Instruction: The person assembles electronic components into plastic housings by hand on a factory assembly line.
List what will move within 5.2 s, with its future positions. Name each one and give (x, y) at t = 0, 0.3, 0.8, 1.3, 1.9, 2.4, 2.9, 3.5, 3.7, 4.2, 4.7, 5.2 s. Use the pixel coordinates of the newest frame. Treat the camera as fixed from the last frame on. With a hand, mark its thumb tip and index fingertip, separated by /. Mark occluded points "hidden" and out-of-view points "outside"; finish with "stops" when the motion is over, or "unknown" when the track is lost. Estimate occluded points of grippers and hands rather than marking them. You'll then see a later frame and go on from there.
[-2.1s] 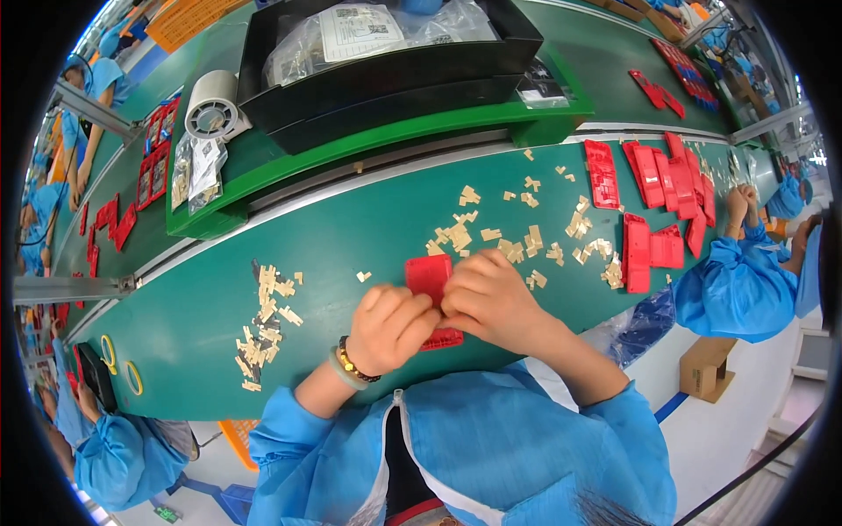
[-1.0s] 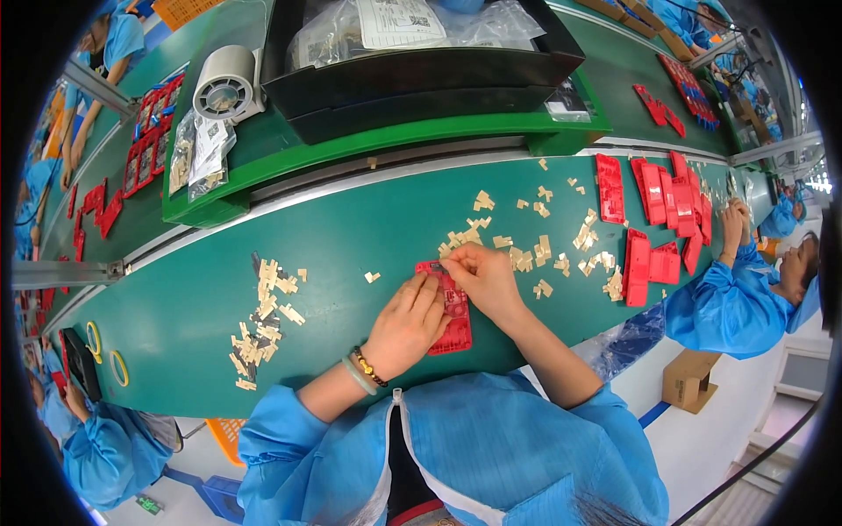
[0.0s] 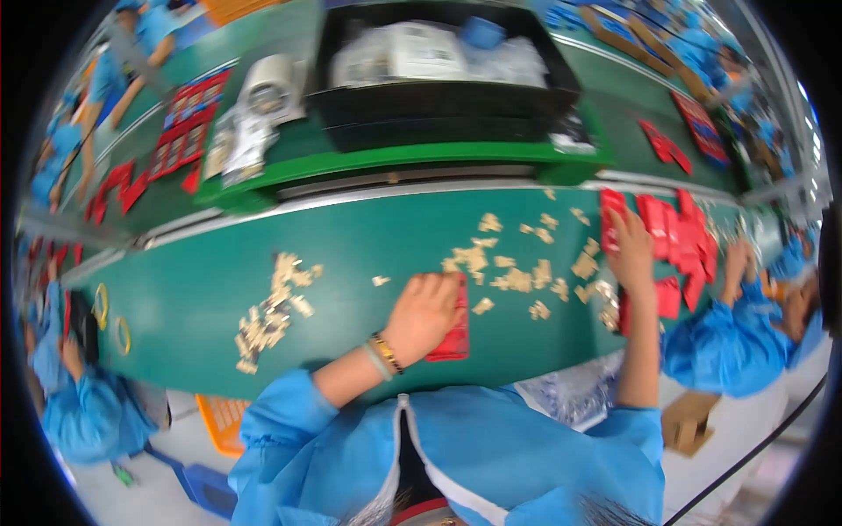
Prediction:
red plastic phone housing: (613, 220) (611, 210) (607, 250) (408, 328) (404, 307) stops
small black adhesive antenna strip: hidden hidden hidden (298, 255) (420, 300) (424, 302) (436, 276) (429, 301) (432, 305) (440, 322) (412, 286) (402, 273)
left hand: (460, 314)/(459, 273) (434, 368)/(441, 333) (319, 224)/(324, 192) (300, 255)/(298, 252) (414, 311)/(418, 303) (417, 311)/(419, 296) (429, 285)/(436, 279) (422, 308)/(424, 302) (421, 312)/(423, 307) (427, 330)/(433, 319) (407, 296)/(412, 282) (400, 326)/(404, 302)
right hand: (622, 242)/(613, 207) (629, 245)/(619, 212) (600, 256)/(594, 224) (396, 314)/(400, 282) (428, 308)/(423, 296) (438, 305)/(431, 292) (443, 284)/(458, 280) (438, 308)/(438, 299) (444, 310)/(440, 301) (450, 322)/(456, 307) (476, 310)/(477, 299) (409, 270)/(412, 270)

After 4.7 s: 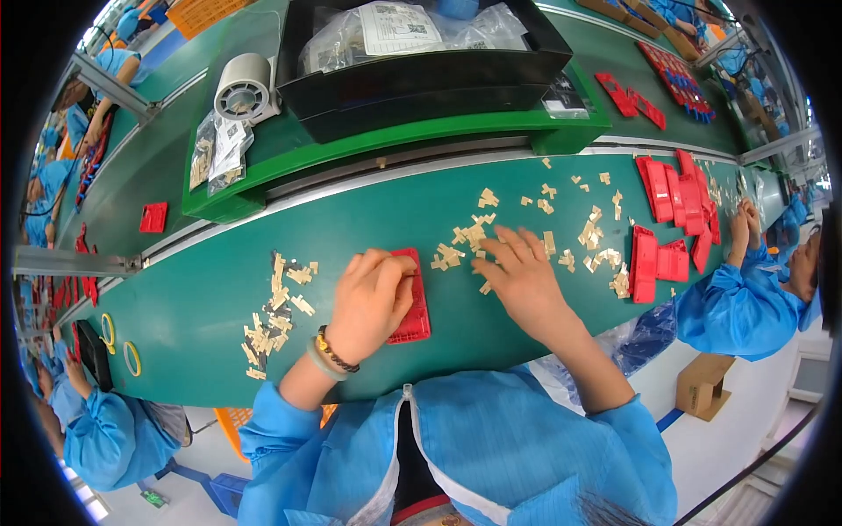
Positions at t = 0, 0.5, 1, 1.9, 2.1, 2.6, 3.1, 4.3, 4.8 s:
small black adhesive antenna strip: (412, 272) (401, 258) (402, 253) (405, 258) (405, 257) (402, 257) (402, 257) hidden hidden
left hand: (407, 283)/(411, 268) (405, 313)/(406, 288) (414, 312)/(405, 283) (415, 315)/(406, 284) (415, 314)/(406, 285) (414, 315)/(403, 290) (412, 316)/(404, 284) (412, 293)/(404, 267) (408, 281)/(406, 253)
right hand: (482, 290)/(482, 279) (408, 254)/(411, 254) (408, 249)/(411, 252) (409, 253)/(412, 253) (411, 252)/(414, 253) (407, 254)/(412, 254) (406, 251)/(410, 256) (426, 272)/(429, 257) (436, 345)/(417, 334)

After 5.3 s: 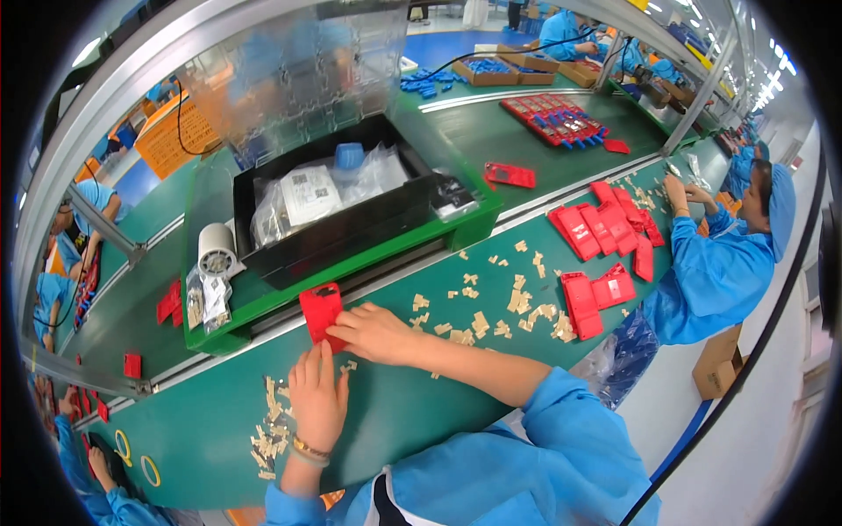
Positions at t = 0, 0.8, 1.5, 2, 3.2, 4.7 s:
red plastic phone housing: hidden hidden (577, 294) (446, 341) (413, 364) (399, 389)
red plastic phone housing: (581, 305) (581, 305) (577, 298) (436, 348) (385, 413) (373, 425)
small black adhesive antenna strip: hidden hidden hidden hidden (289, 389) (369, 380)
left hand: (344, 377)/(324, 342) (346, 302)/(333, 282) (452, 351)/(429, 306) (410, 329)/(446, 308) (284, 393)/(280, 383) (370, 389)/(368, 388)
right hand: (349, 349)/(331, 331) (451, 211)/(452, 196) (569, 313)/(594, 279) (455, 361)/(463, 294) (411, 436)/(386, 405) (379, 382)/(378, 373)

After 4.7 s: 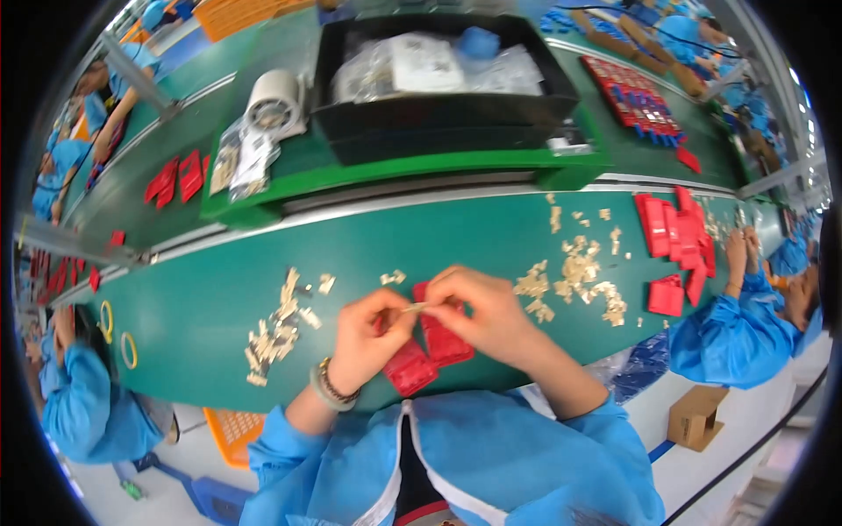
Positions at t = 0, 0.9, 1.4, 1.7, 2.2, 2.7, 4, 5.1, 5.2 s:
red plastic phone housing: (443, 325) (443, 325) (443, 325) (443, 325) (443, 325) (441, 324) (449, 286) hidden hidden
small black adhesive antenna strip: (416, 306) (437, 328) (431, 303) (434, 276) (421, 284) (435, 290) hidden hidden hidden
left hand: (411, 315)/(409, 314) (427, 345)/(431, 335) (422, 313)/(432, 295) (402, 277)/(395, 245) (409, 302)/(417, 263) (441, 338)/(437, 311) (370, 289)/(365, 263) (426, 304)/(422, 298) (429, 302)/(428, 297)
right hand: (429, 312)/(433, 302) (445, 337)/(451, 324) (478, 308)/(477, 297) (439, 279)/(444, 268) (431, 302)/(435, 286) (443, 285)/(446, 289) (472, 328)/(465, 318) (444, 307)/(444, 293) (442, 310)/(444, 296)

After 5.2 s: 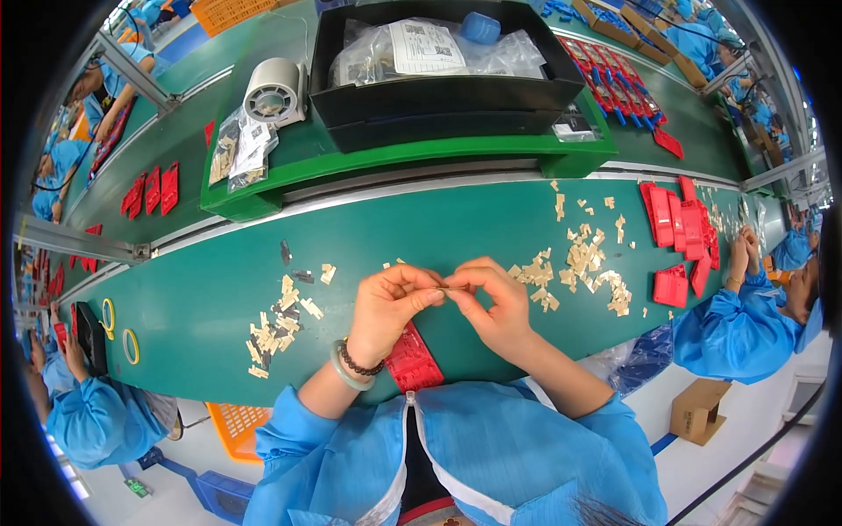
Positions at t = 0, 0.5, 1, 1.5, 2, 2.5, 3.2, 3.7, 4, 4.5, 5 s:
small black adhesive antenna strip: (442, 288) (447, 313) (453, 328) (454, 314) (429, 288) (401, 318) (398, 319) hidden hidden hidden hidden
left hand: (436, 288)/(435, 282) (439, 311)/(437, 301) (436, 346)/(446, 330) (441, 322)/(442, 314) (411, 300)/(423, 276) (388, 368)/(390, 347) (401, 363)/(395, 338) (408, 343)/(399, 314) (397, 339)/(392, 309) (284, 294)/(256, 265) (270, 296)/(263, 288)
right hand: (449, 296)/(452, 282) (451, 317)/(450, 305) (458, 336)/(466, 322) (462, 346)/(465, 334) (438, 310)/(441, 295) (409, 318)/(413, 319) (403, 319)/(410, 313) (435, 355)/(430, 341) (443, 385)/(434, 376) (473, 176)/(470, 158) (663, 298)/(670, 265)

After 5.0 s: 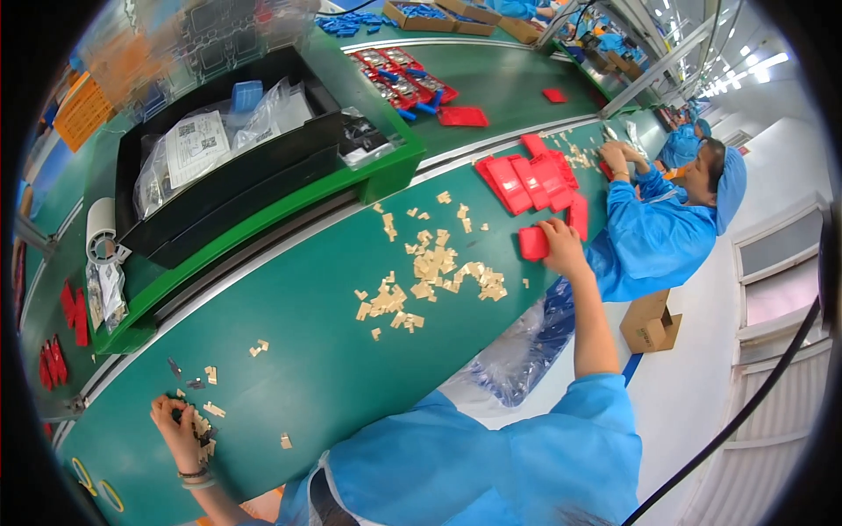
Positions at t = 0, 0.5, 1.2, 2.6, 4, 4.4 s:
red plastic phone housing: (541, 242) (338, 337) (319, 387) (330, 386) (330, 386) (338, 383)
small black adhesive antenna strip: hidden (183, 388) (271, 378) (297, 381) (317, 337) (329, 351)
left hand: (188, 411)/(178, 406) (183, 392)/(177, 379) (258, 374)/(258, 374) (300, 387)/(296, 382) (297, 369)/(280, 340) (350, 396)/(334, 373)
right hand: (545, 255)/(539, 222) (356, 337)/(345, 320) (329, 377)/(326, 382) (309, 380)/(295, 377) (320, 345)/(321, 335) (331, 345)/(338, 346)

